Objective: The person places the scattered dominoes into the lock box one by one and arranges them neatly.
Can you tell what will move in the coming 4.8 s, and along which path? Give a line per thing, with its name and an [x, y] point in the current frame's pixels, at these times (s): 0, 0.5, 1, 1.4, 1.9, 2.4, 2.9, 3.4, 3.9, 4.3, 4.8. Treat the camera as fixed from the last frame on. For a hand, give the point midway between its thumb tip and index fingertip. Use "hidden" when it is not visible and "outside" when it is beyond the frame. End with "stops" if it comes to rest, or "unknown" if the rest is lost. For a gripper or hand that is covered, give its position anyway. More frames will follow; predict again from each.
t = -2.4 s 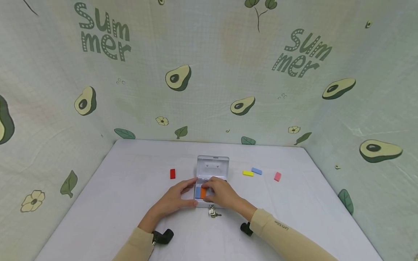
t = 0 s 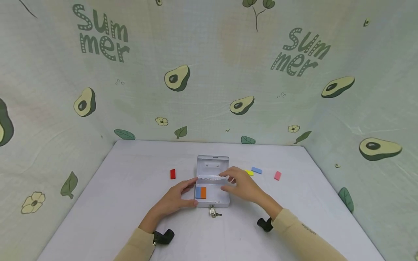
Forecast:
right hand: [222, 185] [244, 178] [267, 174] [273, 173] [279, 175] stops

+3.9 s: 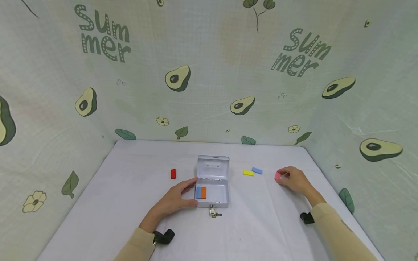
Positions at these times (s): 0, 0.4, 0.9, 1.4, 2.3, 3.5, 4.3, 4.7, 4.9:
pink domino: [278, 176] [278, 176] [278, 176] [270, 174] [255, 174] [233, 179] [222, 183] [217, 186] [216, 187]
right hand: [281, 179] [281, 179] [281, 178] [273, 175] [257, 177] [234, 182] [221, 188] [217, 190] [216, 191]

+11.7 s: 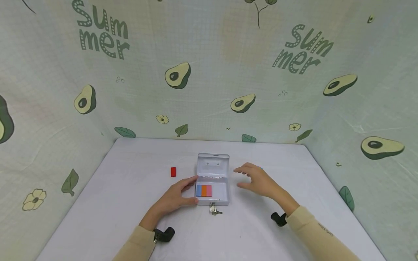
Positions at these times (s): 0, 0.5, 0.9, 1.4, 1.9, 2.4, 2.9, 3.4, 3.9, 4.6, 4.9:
right hand: [238, 181] [250, 177] [251, 175] [251, 175] [250, 175] [251, 176] [250, 177] [249, 178] [251, 177] [249, 180] [248, 181]

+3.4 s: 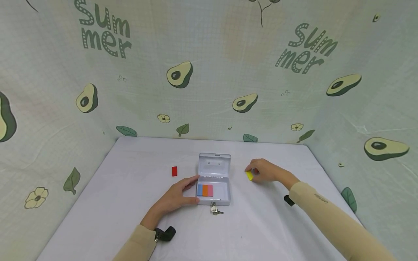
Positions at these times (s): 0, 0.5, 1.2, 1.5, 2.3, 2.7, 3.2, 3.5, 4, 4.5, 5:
yellow domino: [250, 175] [250, 175] [248, 177] [248, 178] [239, 180] [231, 181] [225, 183] [223, 184] [220, 186] stops
right hand: [251, 178] [252, 178] [251, 180] [249, 181] [240, 184] [231, 186] [225, 187] [223, 188] [220, 190] [218, 191] [217, 192]

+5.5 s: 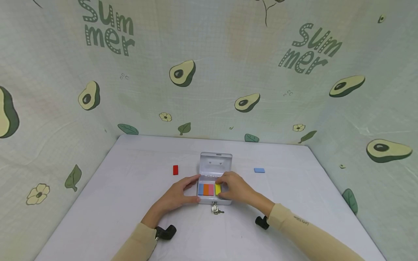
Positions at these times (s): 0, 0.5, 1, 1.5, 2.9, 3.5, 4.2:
right hand: [217, 192] [216, 193] [216, 194] [216, 194] [216, 194] [217, 194] [232, 187]

